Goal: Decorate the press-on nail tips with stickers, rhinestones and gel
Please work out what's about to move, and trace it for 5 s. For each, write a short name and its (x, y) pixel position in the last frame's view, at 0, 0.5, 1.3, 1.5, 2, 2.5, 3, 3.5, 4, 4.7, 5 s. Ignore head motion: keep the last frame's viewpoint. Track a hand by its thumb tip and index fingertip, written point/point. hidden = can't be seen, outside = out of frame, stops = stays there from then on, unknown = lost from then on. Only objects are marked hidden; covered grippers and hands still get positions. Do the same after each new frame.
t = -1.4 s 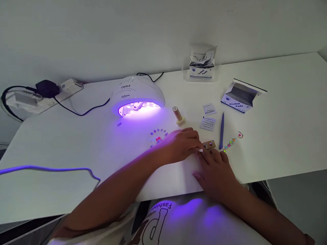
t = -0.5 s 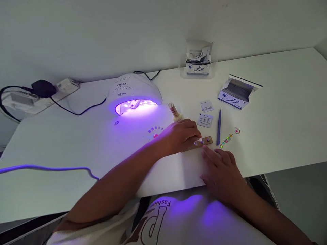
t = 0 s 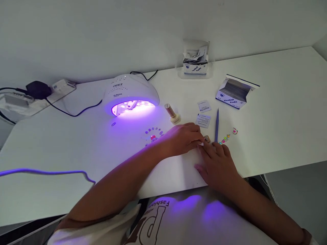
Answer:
white alcohol wipe: (201, 144) (200, 142) (203, 138) (207, 138) (207, 141) (208, 140) (203, 140) (150, 85) (188, 37) hidden hidden
left hand: (200, 142)/(203, 143) (199, 137)/(202, 139) (202, 134)/(205, 137) (205, 134)/(208, 136) (205, 139)/(211, 140) (205, 138)/(210, 140) (200, 137)/(204, 140) (150, 87)/(148, 74) (191, 45)/(189, 35) (113, 61)/(118, 79) (116, 132)/(92, 148)
right hand: (197, 164)/(198, 144) (198, 164)/(198, 143) (200, 168)/(200, 147) (206, 165)/(207, 146) (203, 159)/(204, 141) (203, 159)/(204, 140) (203, 160)/(203, 140) (214, 163)/(210, 149) (219, 162)/(214, 149) (221, 161)/(215, 147) (232, 158)/(226, 145)

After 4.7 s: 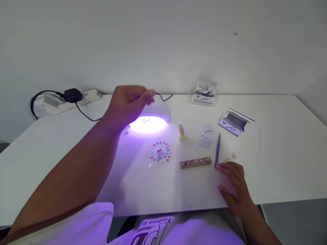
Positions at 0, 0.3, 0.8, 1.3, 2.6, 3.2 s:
small alcohol pad sachet: (208, 129) (208, 129) (207, 129) (206, 122) hidden hidden
left hand: (153, 93)/(151, 103) (134, 142)/(111, 153) (132, 144)/(122, 147) (131, 142)/(122, 147) (158, 159)/(155, 148) (147, 127)/(143, 126)
right hand: (220, 184)/(216, 168) (231, 181)/(226, 168) (212, 134)/(208, 128) (209, 121)/(210, 122) (223, 142)/(217, 135) (218, 145)/(210, 139)

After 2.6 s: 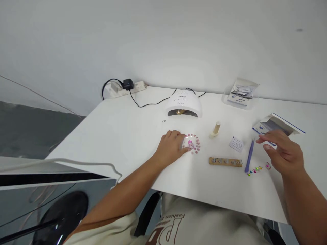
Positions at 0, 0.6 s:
left hand: (189, 148)/(186, 138) (181, 118)/(177, 117)
right hand: (264, 146)/(262, 136) (256, 148)/(251, 139)

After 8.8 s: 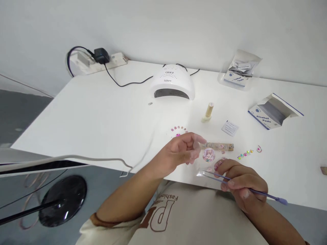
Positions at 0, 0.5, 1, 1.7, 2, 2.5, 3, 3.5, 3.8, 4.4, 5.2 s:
purple tweezers: (244, 188) (255, 190) (258, 189) (257, 187) (259, 182) (258, 184) (254, 195) (260, 183) (252, 164) (246, 146) (254, 143)
clear sheet of pink nail stickers: (209, 155) (215, 155) (216, 155) (218, 159) (218, 160) (219, 161) (217, 162) (181, 130) (179, 133) stops
left hand: (201, 154)/(206, 145) (204, 158)/(202, 168) (208, 162)/(211, 168) (207, 164)/(215, 168) (207, 166)/(216, 167) (206, 167)/(215, 167) (207, 162)/(210, 172) (176, 136)/(176, 134) (168, 135)/(155, 118) (204, 150)/(207, 140) (216, 146)/(217, 146)
right hand: (241, 194)/(227, 187) (247, 199)/(239, 193) (255, 204)/(242, 198) (250, 196)/(237, 188) (252, 189)/(236, 185) (251, 190)/(234, 180) (245, 203)/(230, 192) (252, 187)/(240, 181) (235, 159)/(231, 162) (234, 144)/(230, 148) (241, 142)/(237, 148)

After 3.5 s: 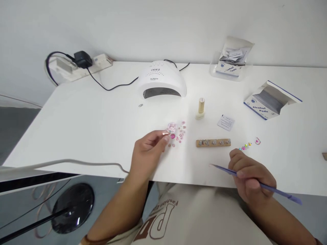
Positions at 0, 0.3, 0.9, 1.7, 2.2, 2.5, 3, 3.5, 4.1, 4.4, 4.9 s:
purple tweezers: (256, 183) (249, 161) (244, 144) (251, 141) (249, 140) (249, 140) (250, 141) (252, 141) (251, 141) (252, 141) (250, 142)
left hand: (169, 137)/(169, 135) (162, 136)/(145, 120) (199, 148)/(202, 137) (213, 143)/(213, 142) (213, 145)/(213, 143) (213, 145)/(213, 142) (212, 144)/(213, 140) stops
right hand: (250, 185)/(237, 179) (232, 155)/(228, 159) (230, 139)/(226, 144) (237, 137)/(234, 144) (236, 137)/(234, 144) (235, 138)/(234, 144) (236, 139)/(235, 144) (237, 138)/(235, 145) (236, 138)/(235, 145) (237, 138)/(235, 145) (234, 140)/(233, 146)

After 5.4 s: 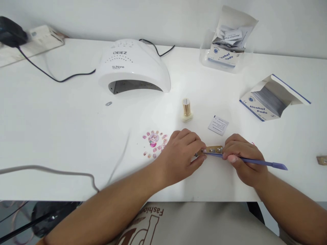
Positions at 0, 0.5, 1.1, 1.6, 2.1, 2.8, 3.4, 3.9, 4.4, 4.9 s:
purple tweezers: (246, 160) (255, 168) (232, 195) (269, 183) (233, 154) (179, 154) (178, 156) (181, 162) (184, 162) (185, 163)
left hand: (203, 154)/(204, 152) (203, 153)/(204, 153) (205, 153)/(204, 153) (201, 158)/(206, 144) (240, 187)/(229, 190) (203, 156)/(205, 160) (201, 153)/(204, 157) (203, 157)/(207, 159) (206, 156)/(211, 159) (207, 156)/(210, 158)
right hand: (226, 156)/(225, 163) (231, 159)/(231, 166) (211, 170)/(215, 179) (248, 170)/(240, 156) (246, 149)/(229, 145) (203, 160)/(204, 147) (202, 153)/(208, 155) stops

